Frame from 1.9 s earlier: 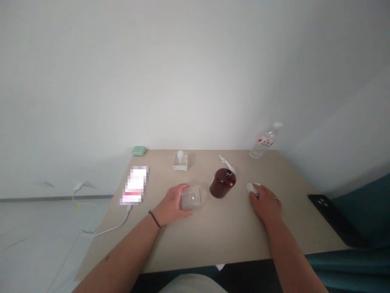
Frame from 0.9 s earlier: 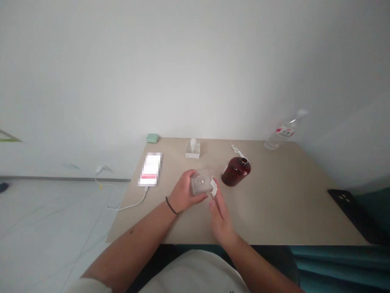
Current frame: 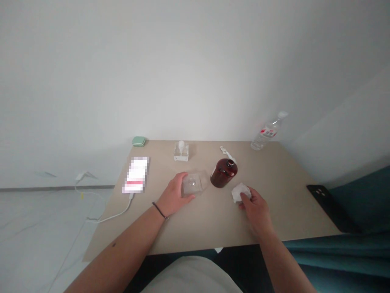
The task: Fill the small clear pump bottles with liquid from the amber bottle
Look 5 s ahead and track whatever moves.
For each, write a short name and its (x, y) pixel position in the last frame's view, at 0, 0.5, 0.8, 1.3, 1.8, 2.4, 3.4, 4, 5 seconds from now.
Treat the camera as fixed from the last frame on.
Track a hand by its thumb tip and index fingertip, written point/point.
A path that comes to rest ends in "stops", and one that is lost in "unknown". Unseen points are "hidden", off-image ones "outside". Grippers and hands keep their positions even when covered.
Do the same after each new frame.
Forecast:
amber bottle: (224, 173) (224, 173) (227, 170) (228, 195) (232, 219) (233, 215) (217, 190) (213, 188) (212, 186)
folded white tissue: (240, 193) (243, 158) (230, 158) (237, 182) (260, 192) (258, 182) stops
left hand: (192, 195)/(189, 173) (224, 195)/(209, 162) (240, 181)/(220, 161) (245, 199)/(233, 176) (235, 233)/(241, 197) (245, 257)/(237, 196) (187, 200)/(186, 172) (191, 204)/(190, 176) (191, 206)/(189, 179)
right hand: (241, 192)/(239, 187) (244, 160)/(239, 155) (234, 158)/(224, 161) (241, 189)/(234, 193) (263, 199)/(251, 197) (235, 231)/(241, 185) (217, 200)/(214, 177) (216, 196)/(210, 175) (215, 192)/(207, 173)

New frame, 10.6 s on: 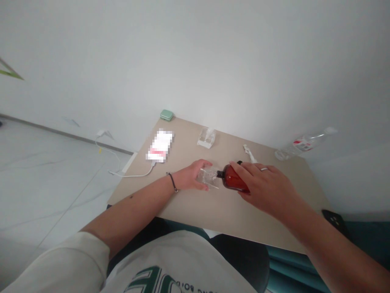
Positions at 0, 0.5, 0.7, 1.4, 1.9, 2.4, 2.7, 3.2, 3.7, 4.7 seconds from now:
right hand: (242, 184)/(232, 164) (242, 183)/(231, 163) (242, 183)/(231, 163) (242, 184)/(231, 163) (242, 183)/(230, 163) (242, 183)/(230, 163) (242, 182)/(230, 163) (242, 181)/(229, 163) (242, 178)/(228, 163) (240, 172)/(225, 163)

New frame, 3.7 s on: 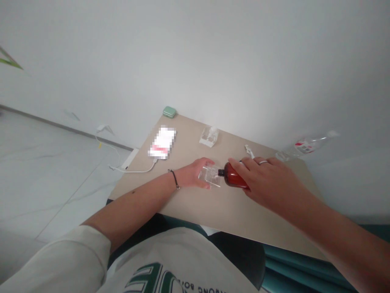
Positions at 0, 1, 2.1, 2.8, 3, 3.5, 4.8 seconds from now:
amber bottle: (238, 175) (237, 173) (245, 166) (247, 165) (246, 168) (254, 188) (236, 148)
right hand: (245, 177)/(231, 162) (244, 171)/(229, 162) (236, 167)/(224, 162) (236, 171)/(218, 164) (240, 170)/(225, 162) (251, 187)/(259, 170) (249, 159)/(259, 152)

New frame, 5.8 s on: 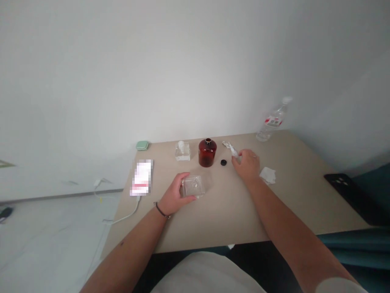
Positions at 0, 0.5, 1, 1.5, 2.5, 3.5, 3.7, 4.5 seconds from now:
folded white tissue: (268, 175) (268, 175) (265, 173) (203, 181) hidden hidden (260, 175) (260, 175)
white pump head: (235, 154) (233, 152) (233, 152) (233, 152) (233, 152) (233, 152) (233, 152) (209, 174)
right hand: (234, 157)/(237, 156) (242, 164)/(237, 160) (265, 172)/(268, 169) (205, 178)/(199, 179) (192, 194)/(191, 200) (248, 160)/(237, 155) (241, 155)/(230, 155) (201, 181)/(200, 173)

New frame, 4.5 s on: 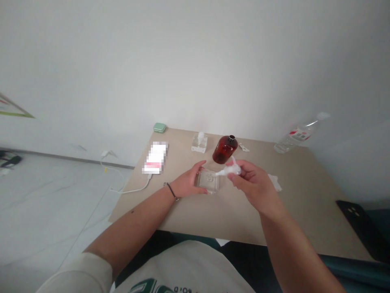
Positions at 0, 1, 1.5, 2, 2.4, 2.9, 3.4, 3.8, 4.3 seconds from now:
white pump head: (230, 169) (212, 173) (211, 173) (211, 174) (210, 173) (210, 174) stops
left hand: (209, 194)/(206, 161) (209, 194)/(206, 160) (209, 193)/(206, 161) (208, 191)/(213, 170) (209, 192)/(211, 170) (208, 193)/(206, 163) (208, 190)/(218, 175) (209, 192)/(217, 173) (215, 177)/(217, 174)
right hand: (226, 174)/(224, 166) (208, 176)/(210, 173) (209, 178)/(208, 172) (208, 177)/(211, 175) (210, 177)/(208, 171) (209, 178)/(208, 173) (209, 178)/(208, 171) (211, 180)/(208, 171) (215, 180)/(212, 173)

